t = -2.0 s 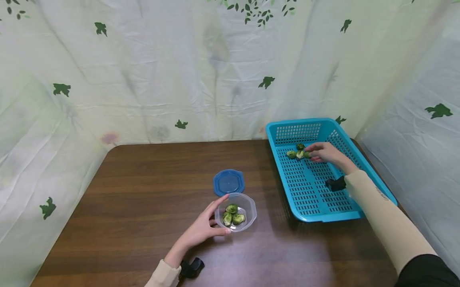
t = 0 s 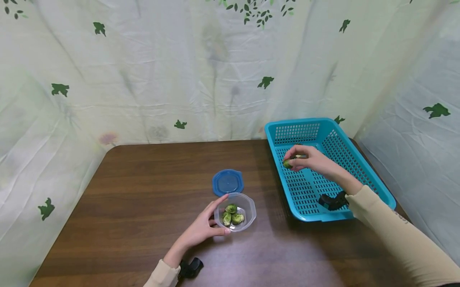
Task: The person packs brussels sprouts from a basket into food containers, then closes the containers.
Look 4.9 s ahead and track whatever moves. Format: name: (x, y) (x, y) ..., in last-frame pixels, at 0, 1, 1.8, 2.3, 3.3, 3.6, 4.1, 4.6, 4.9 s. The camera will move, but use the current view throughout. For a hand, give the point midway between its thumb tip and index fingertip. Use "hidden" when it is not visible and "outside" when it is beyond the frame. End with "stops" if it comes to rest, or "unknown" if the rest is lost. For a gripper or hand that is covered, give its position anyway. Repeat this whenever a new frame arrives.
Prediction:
green brussels sprout: (287, 165) (263, 186) (246, 202) (243, 204) (242, 208) stops
right hand: (280, 161) (256, 183) (237, 200) (235, 202) (249, 177) (260, 167) (278, 155) (293, 149) (299, 146)

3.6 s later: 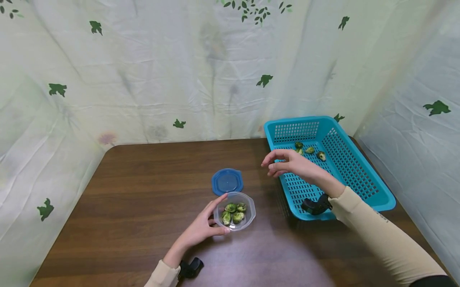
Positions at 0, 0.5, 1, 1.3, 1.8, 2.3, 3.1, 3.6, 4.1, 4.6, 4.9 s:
right hand: (259, 166) (277, 154) (292, 148) (299, 145) (306, 145) (311, 147) (311, 152) (310, 154) (309, 156) (308, 154) (306, 151)

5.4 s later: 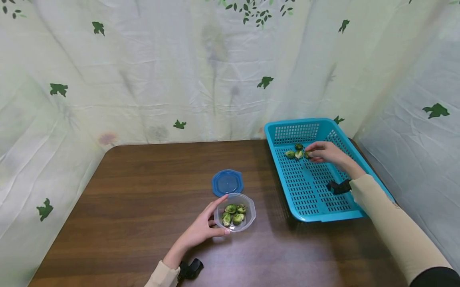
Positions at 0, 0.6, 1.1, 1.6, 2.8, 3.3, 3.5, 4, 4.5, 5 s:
green brussels sprout: (307, 155) (299, 159) (288, 163) (276, 170) (247, 199) (242, 205) (240, 210) (239, 215) (240, 220) (240, 220)
right hand: (300, 152) (292, 157) (281, 160) (268, 168) (239, 196) (233, 205) (232, 209) (230, 215) (236, 200) (248, 182)

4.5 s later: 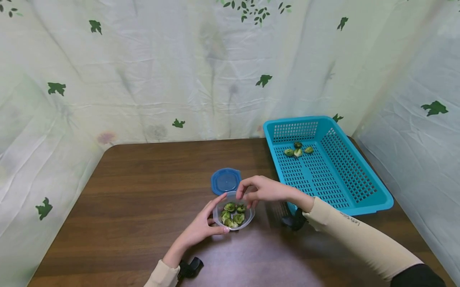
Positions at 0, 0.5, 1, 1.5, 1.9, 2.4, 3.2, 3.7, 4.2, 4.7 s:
right hand: (234, 199) (247, 181) (260, 168) (272, 160) (282, 152) (294, 145) (300, 143) (303, 144) stops

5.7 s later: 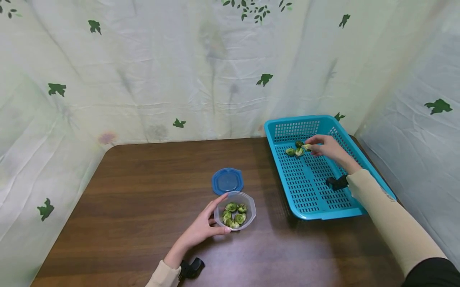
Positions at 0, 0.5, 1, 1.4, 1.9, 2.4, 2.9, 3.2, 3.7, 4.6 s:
pale green brussels sprout: (306, 147) (297, 149) (287, 154) (275, 162) (258, 179) (246, 191) (238, 201) (237, 206) (240, 210) (240, 210)
right hand: (300, 144) (290, 146) (280, 152) (268, 161) (251, 178) (239, 190) (232, 199) (229, 204) (230, 199) (245, 172)

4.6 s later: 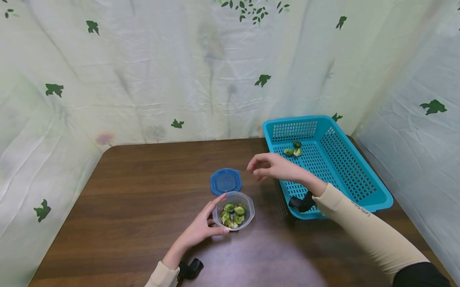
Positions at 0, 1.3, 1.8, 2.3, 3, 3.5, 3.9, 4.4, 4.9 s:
right hand: (244, 172) (277, 145) (287, 142) (291, 144) (291, 148) (290, 151) (290, 150) (291, 148) (288, 146)

